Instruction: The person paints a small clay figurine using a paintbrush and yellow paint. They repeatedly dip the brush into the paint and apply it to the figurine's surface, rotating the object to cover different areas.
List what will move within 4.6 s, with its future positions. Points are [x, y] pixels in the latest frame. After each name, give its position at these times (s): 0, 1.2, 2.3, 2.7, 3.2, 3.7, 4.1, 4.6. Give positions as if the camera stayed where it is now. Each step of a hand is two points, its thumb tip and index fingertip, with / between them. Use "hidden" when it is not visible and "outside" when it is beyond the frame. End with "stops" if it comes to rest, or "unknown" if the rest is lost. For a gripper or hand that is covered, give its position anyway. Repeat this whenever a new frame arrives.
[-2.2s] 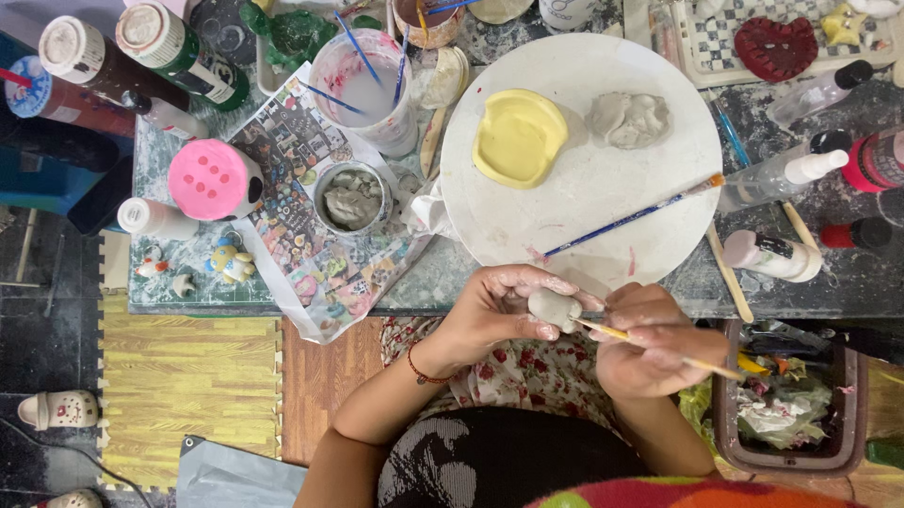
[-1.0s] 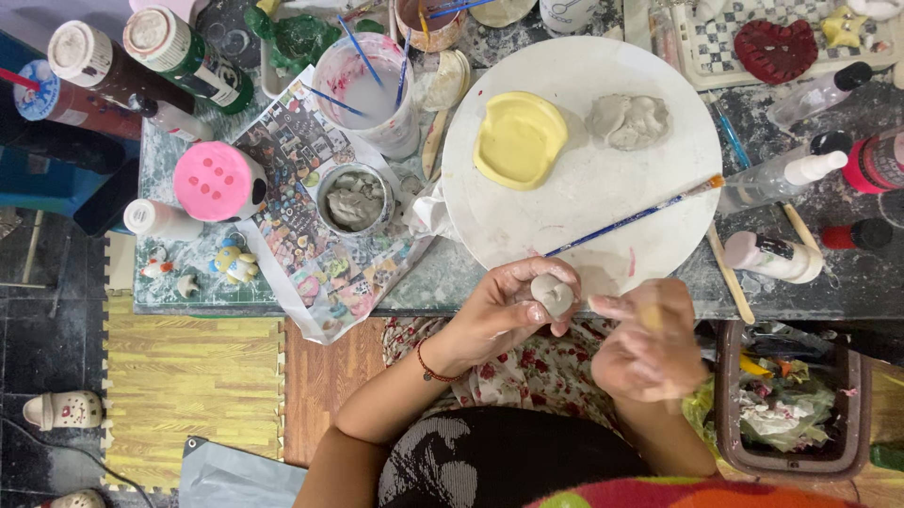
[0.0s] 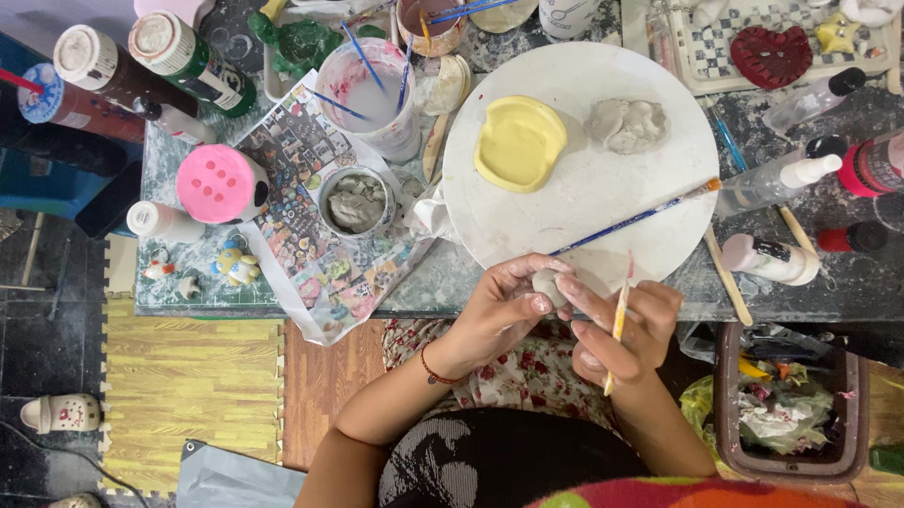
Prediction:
small gray clay figurine: [551, 286] [550, 279] [537, 270] [534, 284] [545, 267] [560, 281] [560, 291] [554, 290]
short yellow brush tool: [617, 336] [634, 350] [604, 279] [593, 290] [613, 281] [597, 292] stops
left hand: [544, 302]/[568, 273] [537, 288]/[564, 265] [539, 286]/[538, 248] [540, 300]/[538, 261] [536, 288]/[551, 243] [557, 312]/[559, 252] [560, 321]/[558, 268] [557, 316]/[551, 264]
right hand: [588, 346]/[590, 330] [620, 368]/[605, 341] [619, 284]/[626, 277] [599, 291]/[613, 284] [627, 288]/[640, 280] [608, 296]/[628, 294] [600, 296]/[617, 294] [610, 302]/[626, 299]

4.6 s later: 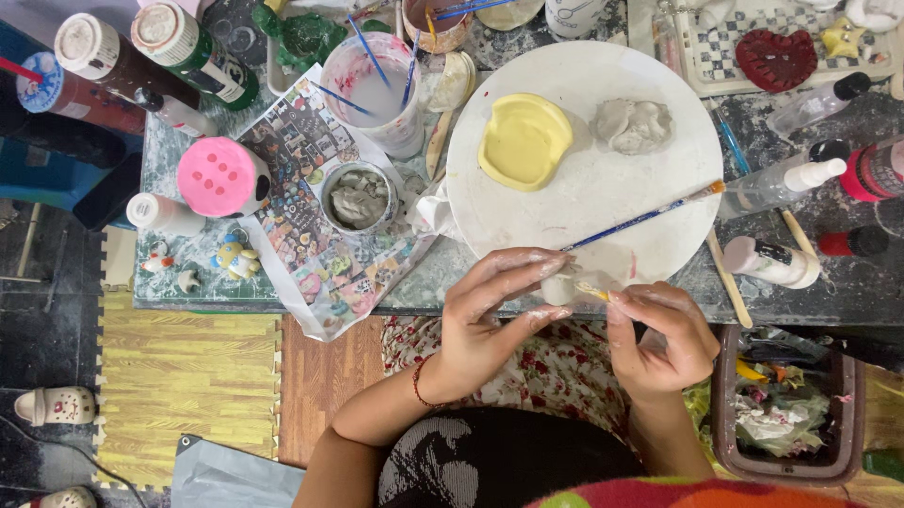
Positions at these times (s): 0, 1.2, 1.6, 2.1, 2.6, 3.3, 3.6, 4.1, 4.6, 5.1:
small gray clay figurine: [559, 289] [546, 253] [550, 249] [563, 279] [564, 283] [570, 292] [573, 292] [575, 296] [571, 292] [565, 285]
short yellow brush tool: [599, 294] [605, 243] stops
long blue paintbrush: [640, 219] [610, 229] [614, 216] [783, 292] [753, 371] [747, 332] [754, 322] [755, 330] [741, 389] [676, 382]
left hand: [561, 316]/[557, 264] [547, 284]/[544, 232] [552, 273]/[550, 230] [561, 310]/[562, 241] [569, 310]/[572, 256] [573, 321]/[581, 269] [575, 323]/[583, 269] [571, 328]/[582, 275] [569, 325]/[581, 269] [573, 312]/[571, 264]
right hand: [613, 302]/[630, 300] [625, 235]/[623, 212] [626, 229]/[629, 215] [737, 241]/[767, 248] [760, 386]/[759, 346] [769, 339]/[768, 317] [801, 325]/[793, 302] [803, 338]/[790, 315] [762, 422]/[718, 354] [663, 365]/[707, 391]

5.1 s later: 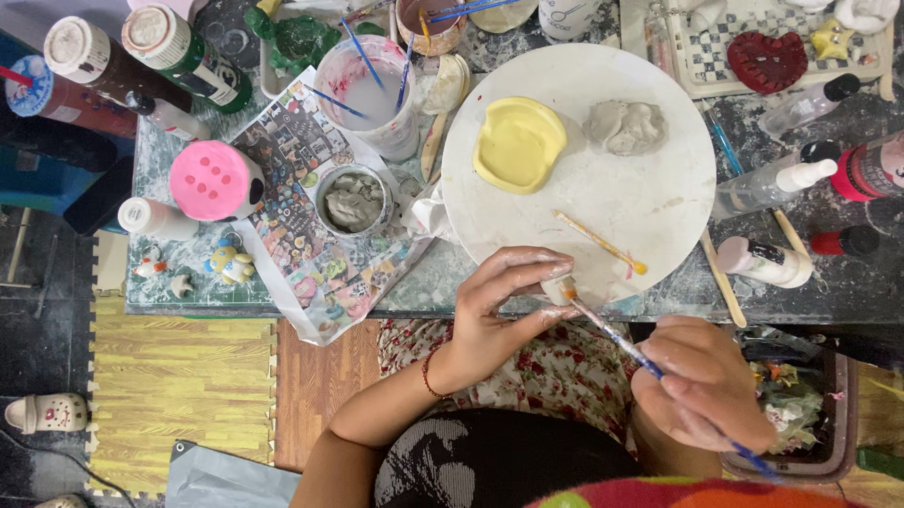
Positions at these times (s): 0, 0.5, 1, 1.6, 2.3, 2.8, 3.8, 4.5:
small gray clay figurine: [559, 288] [557, 278] [549, 274] [549, 273] [547, 271] [545, 265] [547, 266] [551, 268]
long blue paintbrush: [670, 384] [696, 393] [647, 379] [637, 373] [617, 371] [620, 380] [637, 375] [647, 377]
left hand: [567, 315]/[565, 267] [562, 304]/[559, 250] [560, 301]/[553, 253] [559, 295]/[551, 249] [553, 292]/[547, 246] [551, 292]/[540, 239] [551, 292]/[520, 236] [552, 296]/[529, 242]
right hand: [657, 367]/[700, 393] [641, 365]/[679, 362] [698, 409]/[668, 363] [650, 389]/[681, 385] [633, 394]/[653, 388] [627, 400]/[650, 395] [647, 370]/[647, 362] [649, 352]/[658, 361]

